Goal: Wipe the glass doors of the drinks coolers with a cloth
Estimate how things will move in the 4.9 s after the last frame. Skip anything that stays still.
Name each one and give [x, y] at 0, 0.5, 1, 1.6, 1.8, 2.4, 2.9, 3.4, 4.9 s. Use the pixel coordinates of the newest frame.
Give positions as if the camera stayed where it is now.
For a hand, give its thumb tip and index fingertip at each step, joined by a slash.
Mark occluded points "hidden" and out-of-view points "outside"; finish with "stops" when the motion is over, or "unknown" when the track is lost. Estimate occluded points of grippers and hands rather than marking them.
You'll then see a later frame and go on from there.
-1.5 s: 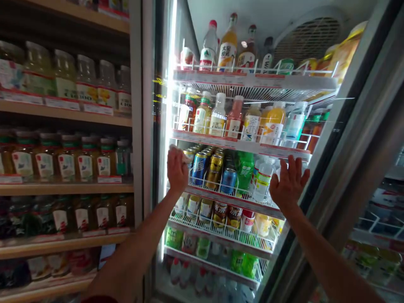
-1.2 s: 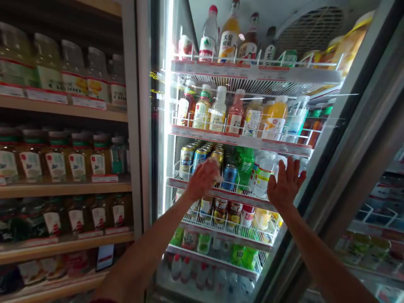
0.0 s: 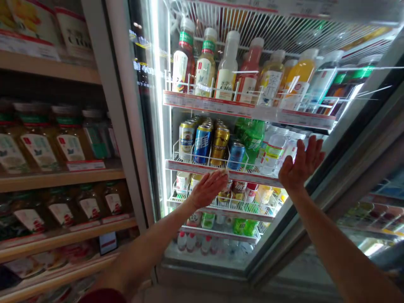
small pale wiping cloth: [223, 179] [234, 155] [231, 70] [317, 138] [372, 92] [337, 176] [326, 153] [250, 48] [197, 77]
left hand: [214, 187]/[226, 181] [230, 169]/[245, 160] [244, 114]/[253, 89] [299, 140]/[333, 135] [341, 119]/[376, 99] [330, 173]/[354, 170] [309, 154]/[337, 150] [256, 99]/[274, 69] [207, 112]/[215, 84]
right hand: [288, 157]/[299, 140] [289, 157]/[302, 139] [290, 157]/[306, 139] [330, 153]/[354, 133] [375, 162]/outside [386, 172]/outside [368, 173]/[395, 152] [305, 151]/[316, 131] [265, 138]/[267, 118]

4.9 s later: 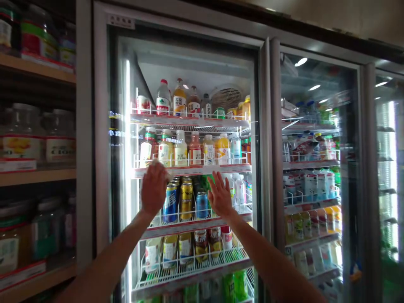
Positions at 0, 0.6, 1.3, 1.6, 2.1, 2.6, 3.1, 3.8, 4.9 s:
small pale wiping cloth: [158, 167] [169, 207] [168, 232] [177, 209] [208, 224] [200, 254] [224, 228] [256, 202] [288, 206]
left hand: [167, 184]/[169, 170] [162, 218]/[175, 211] [160, 238]/[173, 231] [174, 221]/[173, 205] [159, 258]/[159, 236] [159, 269]/[164, 246] [150, 271]/[162, 248] [155, 273]/[162, 247] unknown
right hand: [210, 191]/[207, 178] [199, 204]/[194, 190] [195, 230]/[188, 215] [178, 233]/[172, 218] [209, 238]/[201, 232] [208, 257]/[195, 258] [229, 240]/[217, 233] [251, 212]/[252, 197] [284, 226]/[290, 209]

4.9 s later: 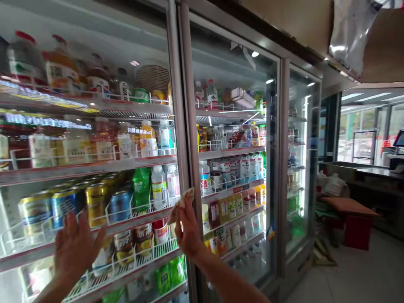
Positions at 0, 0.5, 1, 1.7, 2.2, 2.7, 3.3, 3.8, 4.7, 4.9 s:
small pale wiping cloth: [185, 200] [206, 165] [213, 154] [255, 145] [264, 148] [256, 157] [262, 157] [257, 161] hidden hidden
right hand: [179, 221]/[180, 204] [203, 180]/[197, 171] [219, 166]/[215, 157] [252, 155]/[253, 146] [260, 155]/[260, 148] [259, 164]/[257, 158] [256, 167]/[256, 160] [250, 171]/[250, 163] unknown

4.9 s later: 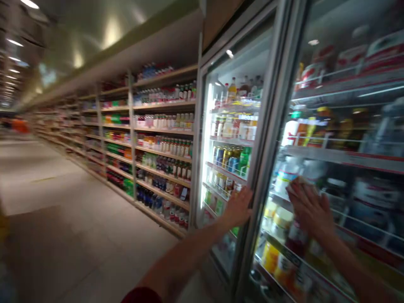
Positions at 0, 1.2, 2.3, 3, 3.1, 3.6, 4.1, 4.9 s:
small pale wiping cloth: hidden outside [349, 216] outside [382, 187] outside outside [391, 175]
left hand: [251, 210]/[252, 193] [266, 206]/[274, 194] [268, 212]/[276, 202] [307, 219]/[313, 203] [351, 228]/[358, 207] [395, 182]/[395, 172] [377, 181]/[403, 166] [346, 170]/[377, 162]

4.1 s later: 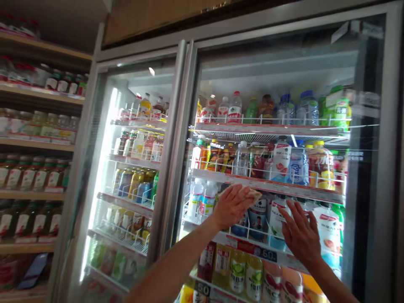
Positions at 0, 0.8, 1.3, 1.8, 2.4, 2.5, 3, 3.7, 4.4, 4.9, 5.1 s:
small pale wiping cloth: [251, 195] [241, 195] [212, 172] [190, 145] [269, 175] [256, 172] [327, 153] [219, 231] [267, 191] [299, 210] [281, 279]
left hand: [237, 200]/[245, 188] [224, 194]/[235, 187] [210, 182]/[216, 173] [204, 163]/[206, 152] [261, 183]/[272, 172] [258, 188]/[261, 169] unknown
right hand: [281, 222]/[278, 207] [281, 222]/[277, 208] [282, 222]/[277, 208] [285, 222]/[277, 206] [278, 195]/[277, 176] [255, 184]/[252, 168] [310, 157]/[320, 146] [224, 230]/[213, 219] [264, 210]/[261, 195] [305, 230]/[297, 212] [289, 289]/[271, 275]

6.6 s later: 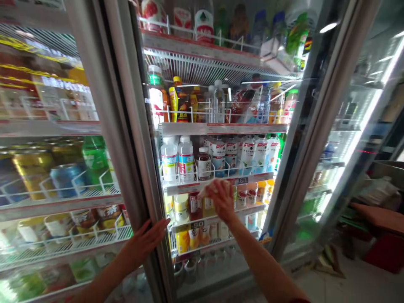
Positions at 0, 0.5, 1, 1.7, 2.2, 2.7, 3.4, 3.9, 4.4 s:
small pale wiping cloth: [210, 189] [171, 196] [67, 184] [61, 273] [60, 267] [62, 285] outside outside outside
left hand: [153, 239]/[166, 231] [152, 255]/[162, 246] [58, 287]/[85, 265] outside/[33, 294] [77, 278]/[77, 269] [66, 289]/[69, 284] outside unknown
right hand: [208, 198]/[201, 189] [179, 203]/[168, 197] [76, 203]/[53, 190] [66, 282]/[48, 275] [102, 268]/[93, 261] [109, 267]/[100, 265] [99, 283]/[96, 273] [98, 284]/[97, 272] [89, 291]/[88, 280]

